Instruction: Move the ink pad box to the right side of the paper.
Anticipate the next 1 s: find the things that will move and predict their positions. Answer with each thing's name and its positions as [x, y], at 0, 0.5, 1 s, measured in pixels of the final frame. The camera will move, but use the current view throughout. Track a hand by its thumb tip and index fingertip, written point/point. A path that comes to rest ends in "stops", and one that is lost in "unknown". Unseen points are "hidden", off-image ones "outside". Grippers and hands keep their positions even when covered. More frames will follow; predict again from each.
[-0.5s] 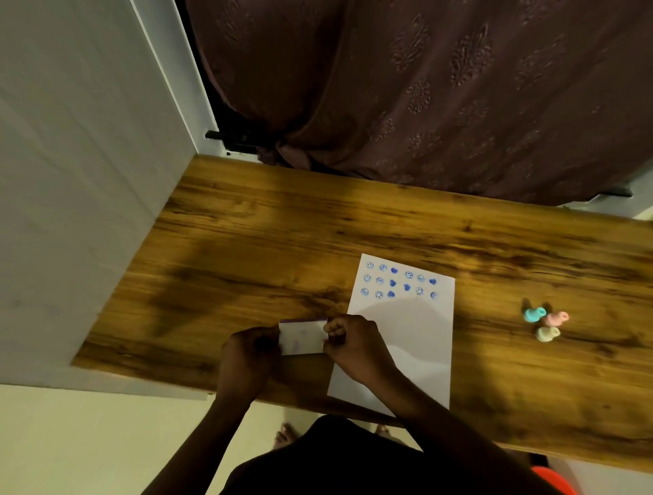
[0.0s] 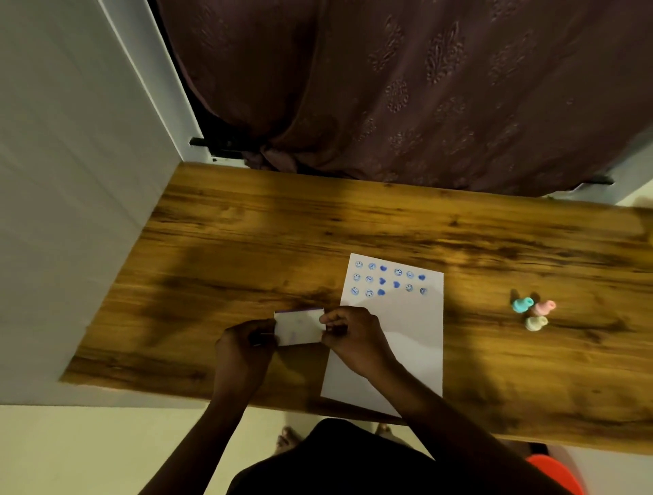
white ink pad box: [300, 328] [380, 312] [477, 331]
left hand: [275, 339]/[274, 324] [358, 322]/[357, 305] [457, 345]/[455, 322]
right hand: [322, 335]/[322, 321] [405, 326]/[408, 310] [501, 348]/[504, 335]

